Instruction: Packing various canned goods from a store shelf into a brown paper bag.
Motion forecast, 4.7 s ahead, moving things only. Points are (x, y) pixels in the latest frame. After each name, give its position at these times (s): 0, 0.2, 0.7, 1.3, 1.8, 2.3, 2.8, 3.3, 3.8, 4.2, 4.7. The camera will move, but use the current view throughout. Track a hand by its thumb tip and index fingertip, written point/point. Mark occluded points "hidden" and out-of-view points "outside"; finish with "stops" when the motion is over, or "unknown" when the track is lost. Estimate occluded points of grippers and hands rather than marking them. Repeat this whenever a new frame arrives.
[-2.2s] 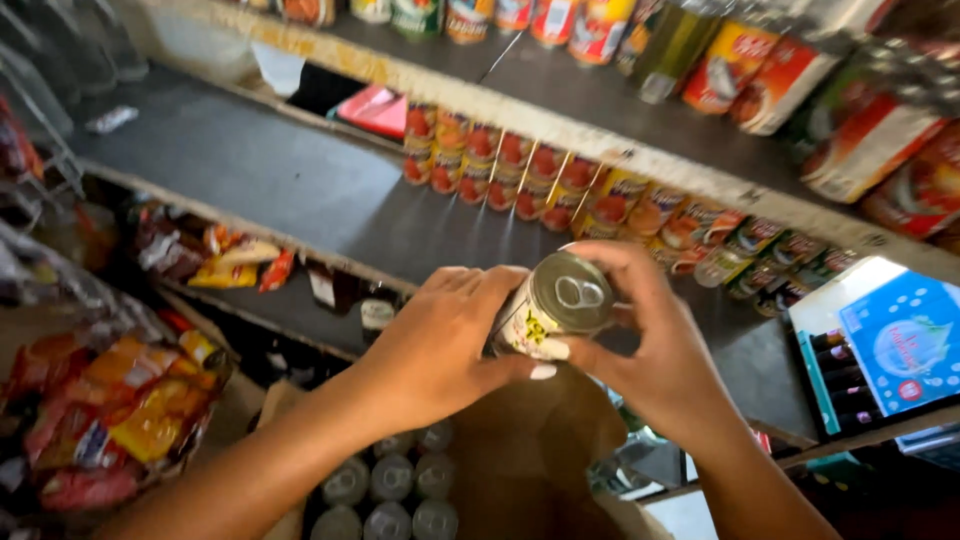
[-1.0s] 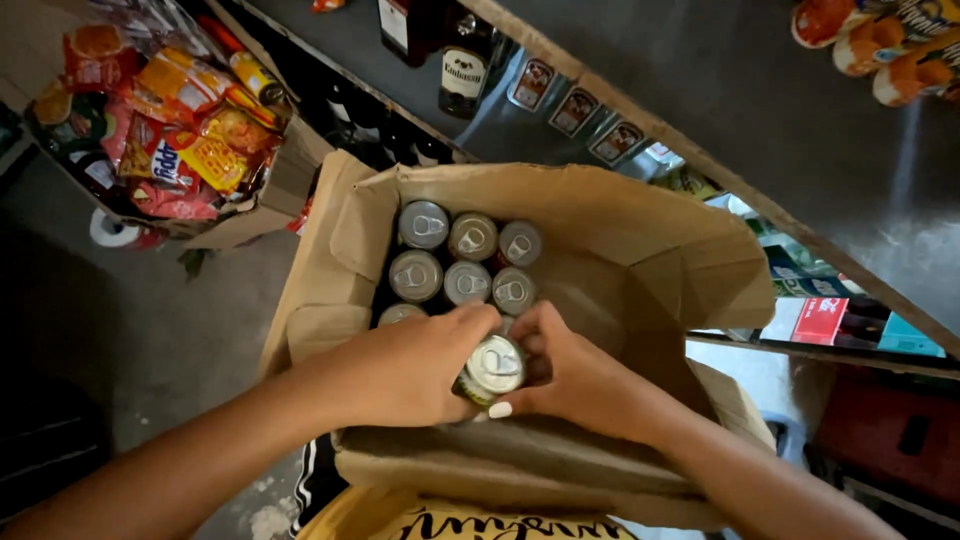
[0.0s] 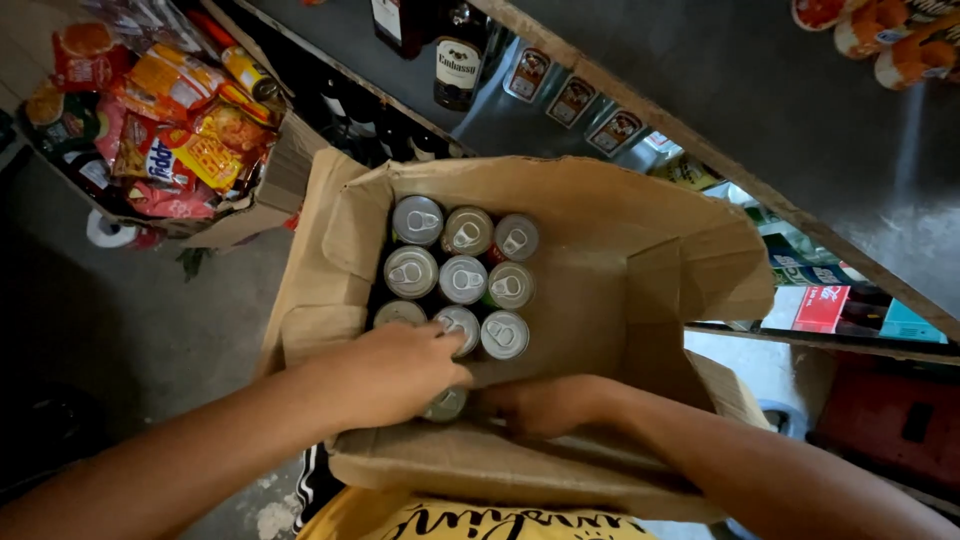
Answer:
white and yellow labeled can: (446, 402) (453, 403) hidden hidden hidden hidden hidden hidden (469, 425) stops
green 555 sardine can: outside outside outside outside hidden outside hidden hidden (727, 265) (572, 382) (537, 413)
left hand: (423, 405)/(469, 384) (424, 394)/(473, 386) (444, 383)/(451, 374) (489, 159)/(496, 144) unknown
right hand: (508, 439)/(466, 414) (513, 442)/(471, 410) (540, 319)/(521, 307) (624, 49)/(590, 21) unknown

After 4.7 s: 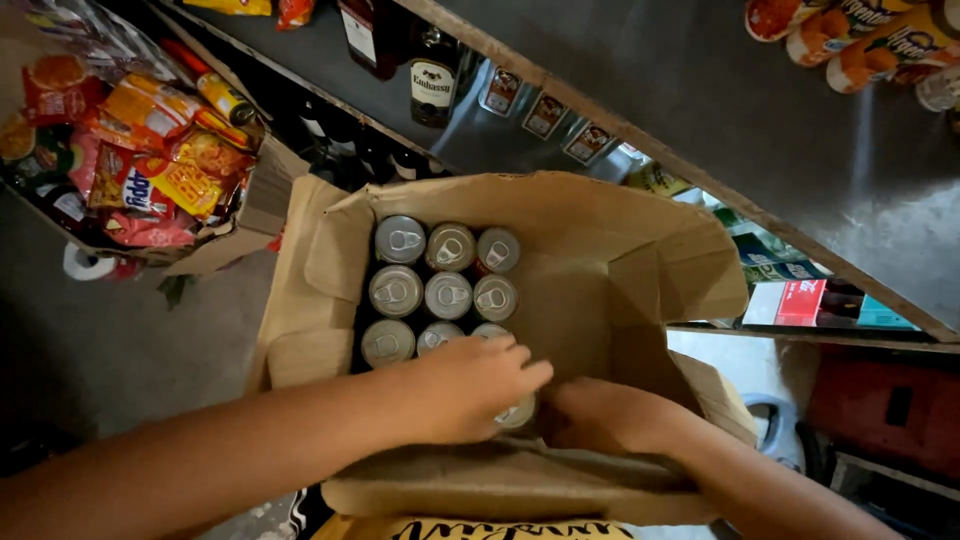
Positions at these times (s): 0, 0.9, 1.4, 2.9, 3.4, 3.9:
green 555 sardine can: (513, 408) (498, 409) (507, 427) stops
left hand: (494, 420)/(526, 382) (436, 388)/(440, 388) (460, 381)/(485, 356) (453, 356)/(444, 337) unknown
right hand: (554, 439)/(551, 428) (510, 432)/(499, 409) (523, 398)/(503, 357) (552, 237)/(525, 209) (540, 258)/(519, 220) (603, 280)/(575, 204)

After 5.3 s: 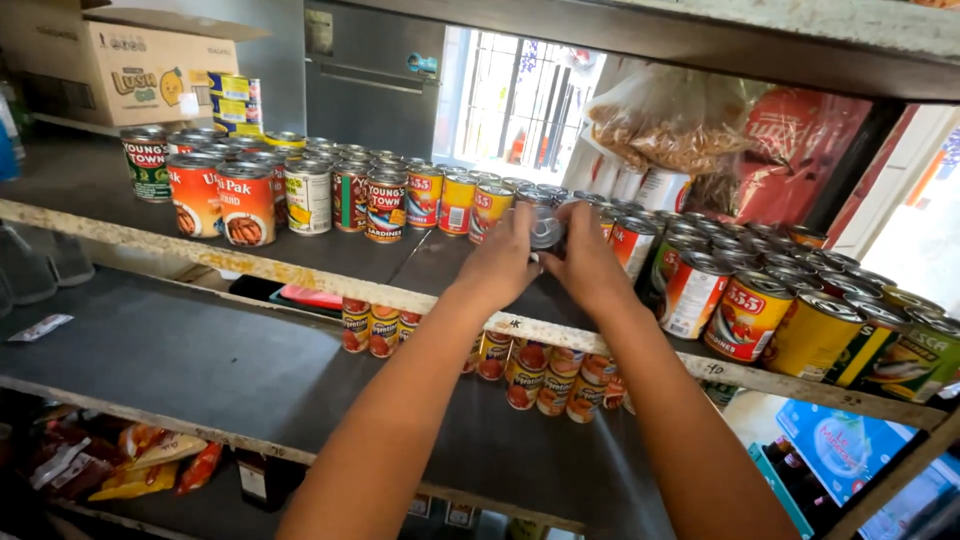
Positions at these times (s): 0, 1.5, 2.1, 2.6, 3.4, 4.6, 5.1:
plain olive-gold can: (543, 233) outside outside outside outside stops
left hand: (539, 265)/(532, 215) outside/(431, 530) outside outside outside outside outside
right hand: (546, 257)/(564, 217) outside outside outside outside outside outside

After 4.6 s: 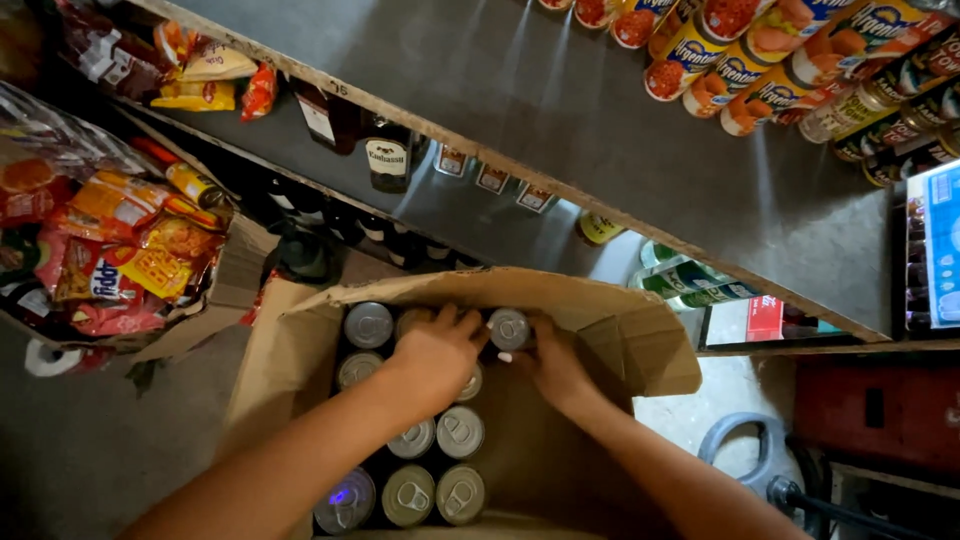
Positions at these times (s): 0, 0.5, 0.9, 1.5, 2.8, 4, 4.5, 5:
red Young's Town sardine can: hidden hidden hidden hidden outside outside hidden (682, 313)
left hand: (457, 369)/(481, 332) (458, 366)/(478, 330) (459, 370)/(479, 338) (473, 348)/(487, 323) outside unknown
right hand: (509, 357)/(519, 317) (504, 359)/(517, 313) (511, 359)/(524, 317) (530, 327)/(534, 280) outside outside unknown

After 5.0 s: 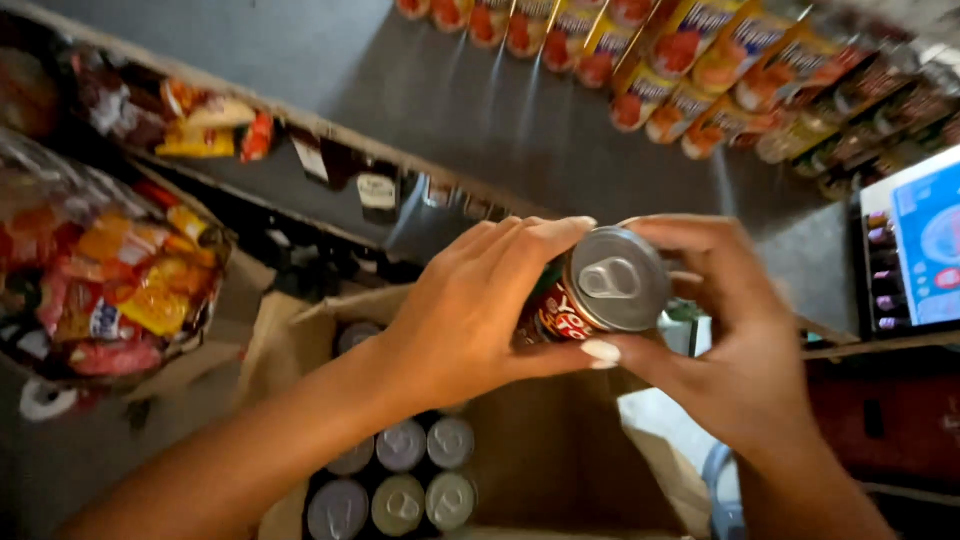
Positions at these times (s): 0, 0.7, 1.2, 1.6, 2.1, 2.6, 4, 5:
red Young's Town sardine can: (597, 288) (504, 383) (486, 391) (487, 391) (487, 400) (488, 401) (498, 399) (498, 399)
left hand: (601, 357)/(577, 223) (472, 395)/(486, 357) (463, 395)/(482, 368) (454, 381)/(471, 357) (447, 397)/(454, 387) (449, 387)/(454, 377) (483, 374)/(489, 344) (719, 293)/(791, 229)
right hand: (598, 342)/(636, 240) (509, 417)/(526, 368) (503, 412)/(511, 381) (497, 401)/(496, 396) (497, 401)/(491, 391) (494, 406)/(488, 402) (512, 374)/(504, 352) (799, 278)/(802, 224)

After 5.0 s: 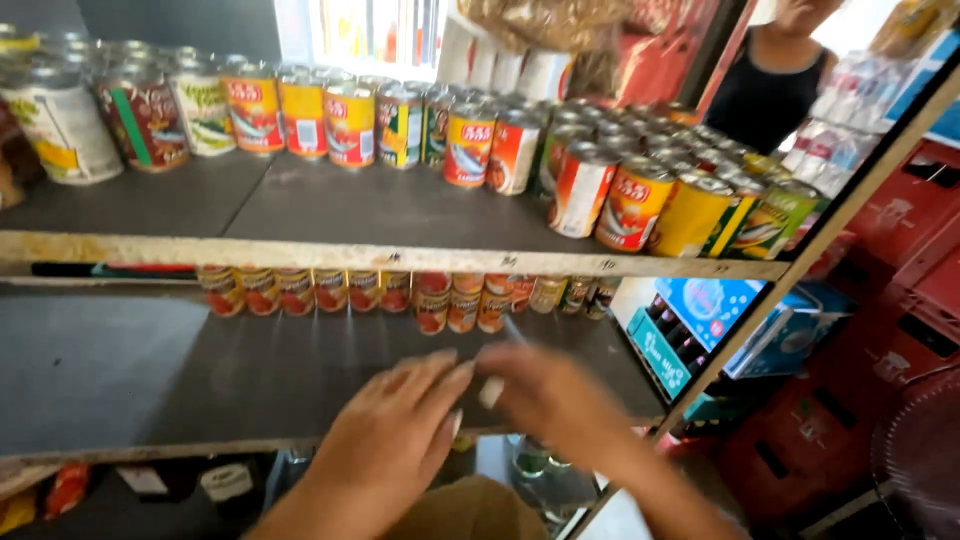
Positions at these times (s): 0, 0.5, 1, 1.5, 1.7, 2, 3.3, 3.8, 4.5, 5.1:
red-orange and white labeled can: (581, 191) (614, 200) (607, 199) (552, 255) (487, 346) (388, 520) outside outside outside outside
left hand: (452, 432)/(466, 372) (595, 217)/(618, 145) (579, 209)/(591, 182) (535, 313)/(506, 214) (485, 415)/(445, 289) outside/(381, 498) outside outside outside outside
right hand: (500, 397)/(488, 361) (624, 204)/(633, 150) (607, 225)/(624, 179) (552, 300)/(584, 232) (507, 397)/(528, 303) outside/(393, 455) outside outside outside outside

